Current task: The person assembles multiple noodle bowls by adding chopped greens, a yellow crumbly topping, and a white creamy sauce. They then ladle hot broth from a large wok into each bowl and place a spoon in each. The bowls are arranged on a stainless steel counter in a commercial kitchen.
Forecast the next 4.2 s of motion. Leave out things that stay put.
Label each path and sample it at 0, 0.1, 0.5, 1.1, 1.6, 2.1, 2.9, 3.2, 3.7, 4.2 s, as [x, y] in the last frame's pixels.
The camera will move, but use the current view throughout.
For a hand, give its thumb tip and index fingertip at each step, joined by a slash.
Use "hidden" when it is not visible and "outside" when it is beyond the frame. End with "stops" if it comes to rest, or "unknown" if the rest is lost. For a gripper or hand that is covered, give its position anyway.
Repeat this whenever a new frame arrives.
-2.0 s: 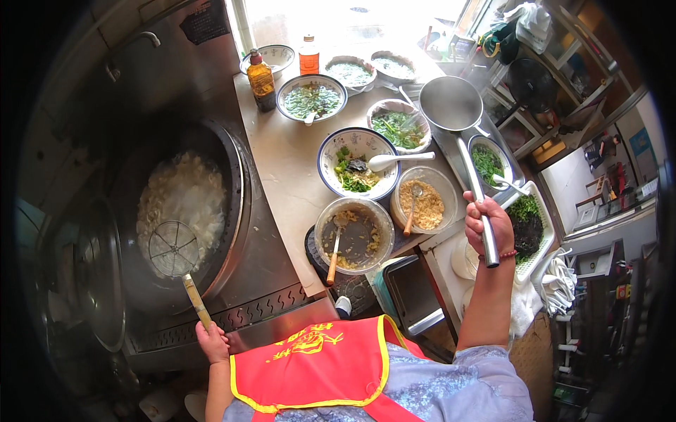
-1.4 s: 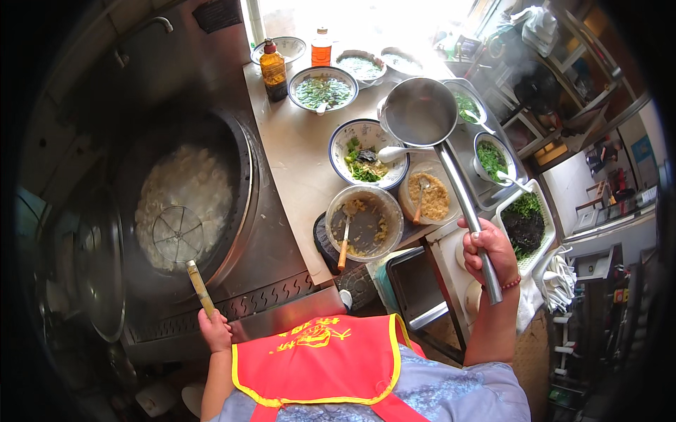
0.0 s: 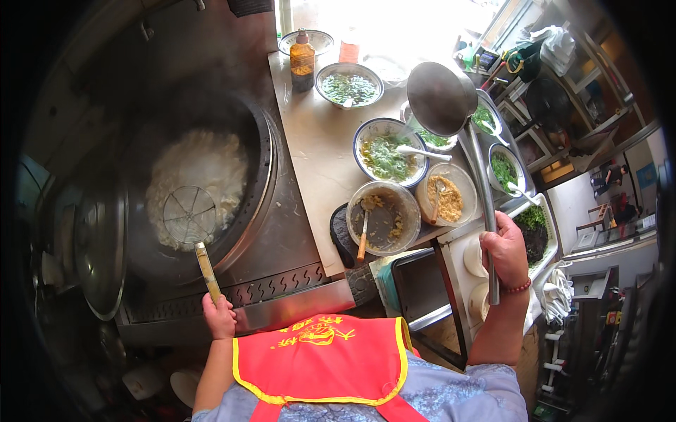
long-handled steel ladle: [446, 108] [444, 108] [428, 111] [209, 142] [201, 179] [224, 117] [435, 118] [439, 94] [396, 61] [414, 42]
wire skimmer with wooden handle: [191, 218] [191, 220] [194, 218] [184, 188] [196, 212] [169, 188] [198, 218] stops
left hand: [221, 295]/[221, 295] [221, 296]/[221, 296] [219, 294]/[221, 295] [193, 235]/[193, 237] [200, 231]/[202, 233] [183, 270]/[186, 274] [220, 295]/[221, 297] stops
right hand: [484, 233]/[481, 216] [484, 237]/[483, 218] [467, 249]/[468, 224] [249, 219]/[252, 214] [225, 227]/[229, 229] [298, 242]/[280, 232] [467, 237]/[452, 222] [479, 199]/[460, 187] [429, 129]/[424, 129] [451, 101]/[435, 99]

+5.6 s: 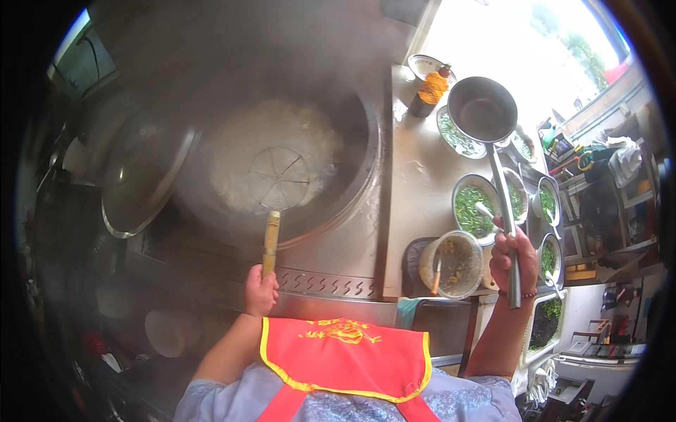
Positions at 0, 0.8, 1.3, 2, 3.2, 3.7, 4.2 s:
long-handled steel ladle: [484, 118] [388, 148] [406, 154] stops
wire skimmer with wooden handle: [278, 184] [220, 186] [213, 189] [193, 192] [247, 137] [235, 187] [253, 145]
left hand: [273, 273]/[272, 270] [211, 271]/[211, 273] [205, 270]/[207, 269] [201, 269]/[202, 270] [239, 270]/[241, 261] [184, 271]/[178, 261] [182, 271]/[178, 262]
right hand: [513, 234]/[499, 220] [369, 267]/[380, 236] [402, 194]/[409, 190] [487, 144]/[493, 147] [264, 222]/[267, 207] [278, 222]/[267, 207] [282, 193]/[282, 201]

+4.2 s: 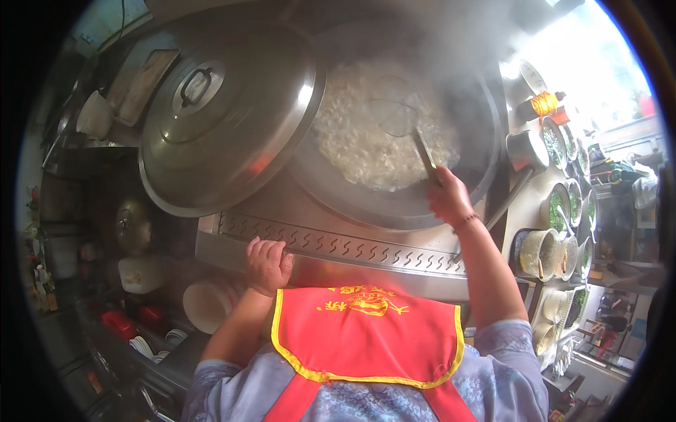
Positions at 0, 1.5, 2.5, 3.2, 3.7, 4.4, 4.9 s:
wire skimmer with wooden handle: [399, 113] [401, 113] [530, 6] outside outside [522, 124] [503, 191]
large steel wok lid: [227, 116] [227, 116] [227, 116] [227, 116] [227, 116] [221, 119] [306, 117]
left hand: [291, 255]/[284, 244] [285, 255]/[281, 244] [284, 255]/[281, 245] [274, 246]/[272, 238] [196, 131]/[190, 126] [182, 92]/[170, 89] [274, 70]/[267, 64]
right hand: [436, 174]/[430, 180] [427, 178]/[428, 165] [526, 55]/[524, 55] [518, 47]/[515, 34] outside [519, 187]/[524, 174] [465, 269]/[482, 253]

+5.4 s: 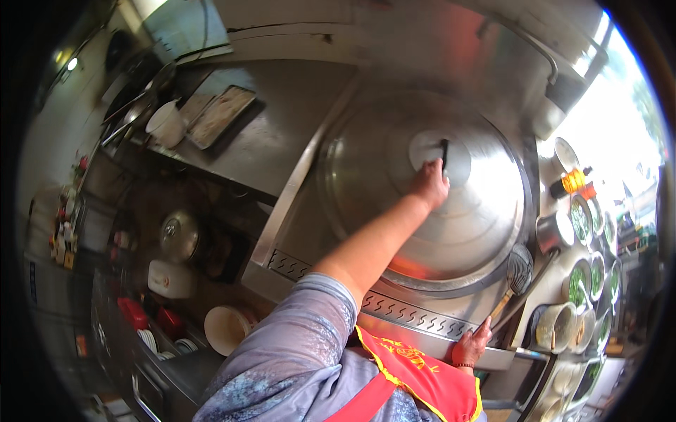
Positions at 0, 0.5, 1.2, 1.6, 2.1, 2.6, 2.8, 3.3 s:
wire skimmer with wooden handle: [518, 272] [518, 269] [540, 279] [524, 225] [392, 173] [311, 140] [290, 142] [264, 169]
left hand: [443, 179]/[437, 163] [332, 300]/[323, 283] [320, 319]/[325, 303] [314, 318]/[320, 312] [319, 319]/[324, 304] [312, 318]/[320, 306] [285, 302]/[297, 300] [208, 172]/[211, 173]
right hand: [471, 334]/[491, 317] [472, 328]/[493, 310] [509, 323]/[516, 316] [508, 263]/[519, 253] [399, 239]/[391, 228] [320, 240]/[320, 232] [299, 240]/[300, 233] [287, 218]/[285, 212]

